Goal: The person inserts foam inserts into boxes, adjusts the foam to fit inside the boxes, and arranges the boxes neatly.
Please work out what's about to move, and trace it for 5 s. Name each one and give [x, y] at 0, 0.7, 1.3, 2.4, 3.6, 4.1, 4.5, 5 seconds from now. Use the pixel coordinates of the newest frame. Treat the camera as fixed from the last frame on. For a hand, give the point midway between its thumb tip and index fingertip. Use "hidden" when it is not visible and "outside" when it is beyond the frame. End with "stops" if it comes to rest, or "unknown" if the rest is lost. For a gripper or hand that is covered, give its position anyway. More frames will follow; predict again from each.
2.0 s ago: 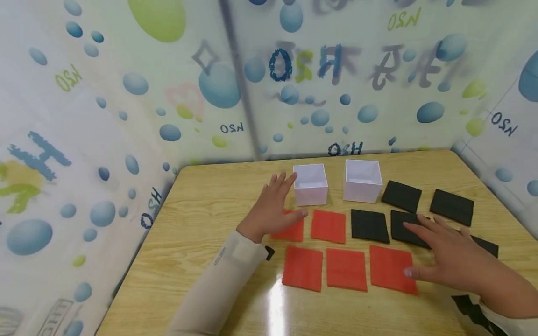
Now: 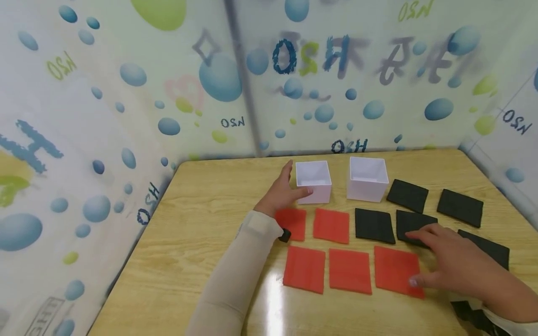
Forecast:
red square foam insert: [398, 272] [398, 272] [398, 272] [398, 272] [398, 268] [396, 260] [394, 255] [392, 244]
right hand: [403, 258] [402, 260] [404, 266] [407, 276] [407, 272] [403, 263] [402, 257] [401, 244]

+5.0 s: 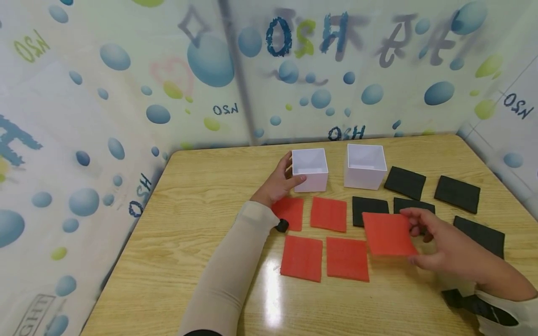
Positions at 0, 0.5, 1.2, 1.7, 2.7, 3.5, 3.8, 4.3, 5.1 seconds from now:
red square foam insert: [389, 234] [387, 223] [364, 200] [346, 179] [320, 157] [311, 155] [310, 155] stops
right hand: [399, 233] [397, 223] [375, 201] [355, 179] [328, 157] [317, 152] [315, 153] stops

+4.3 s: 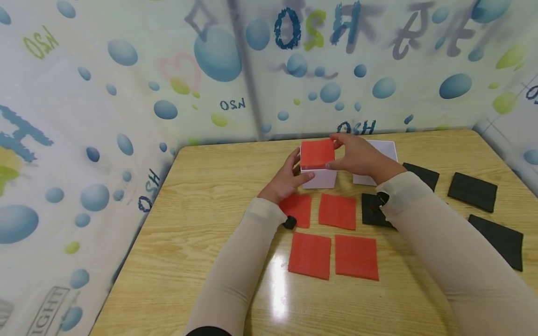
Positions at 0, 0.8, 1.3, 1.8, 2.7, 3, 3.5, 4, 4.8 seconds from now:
right hand: [323, 151] [324, 152] [318, 156] [307, 169] [308, 169] [309, 167] [310, 168] [308, 169] [304, 173]

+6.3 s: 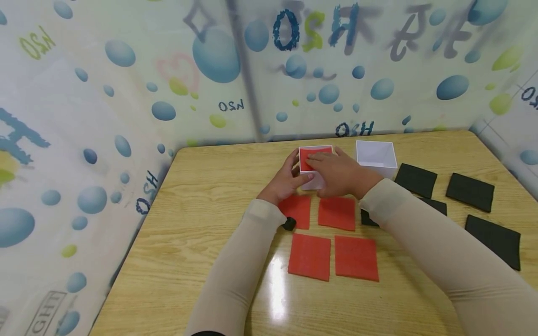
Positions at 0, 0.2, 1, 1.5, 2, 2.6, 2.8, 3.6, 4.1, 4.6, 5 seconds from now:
right hand: [308, 179] [308, 179] [308, 181] [308, 182] [306, 182] [312, 176] [323, 185] [352, 215] [358, 236] [358, 248] [362, 256]

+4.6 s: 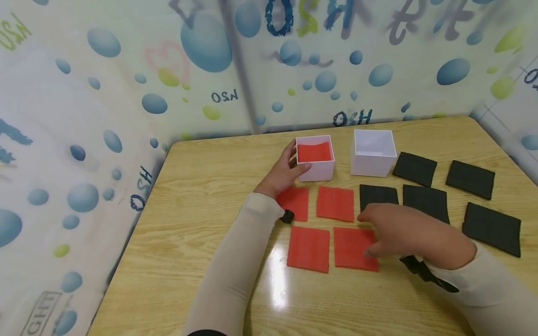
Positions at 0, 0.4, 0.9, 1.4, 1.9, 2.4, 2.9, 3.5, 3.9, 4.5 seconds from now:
red square foam insert: [356, 249] [356, 249] [356, 249] [356, 249] [356, 249] [354, 248] [354, 246] [354, 245] [353, 242] [346, 231]
right hand: [357, 241] [361, 249] [360, 255] [361, 257] [361, 258] [361, 257] [363, 252] [362, 247] [359, 243] [349, 224]

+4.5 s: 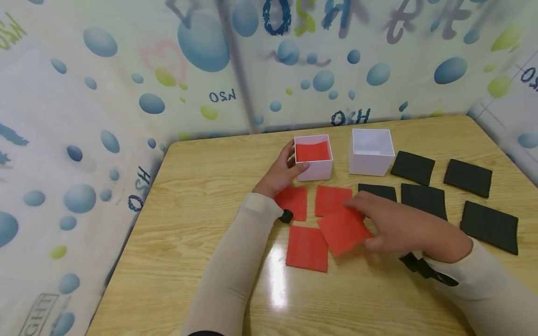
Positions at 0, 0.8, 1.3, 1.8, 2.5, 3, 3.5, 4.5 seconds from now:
red square foam insert: [345, 231] [341, 188] [343, 168] [325, 146] [314, 141] [313, 143] [312, 146] [311, 148]
right hand: [348, 223] [346, 181] [350, 164] [329, 141] [316, 137] [314, 139] [314, 144] [311, 157]

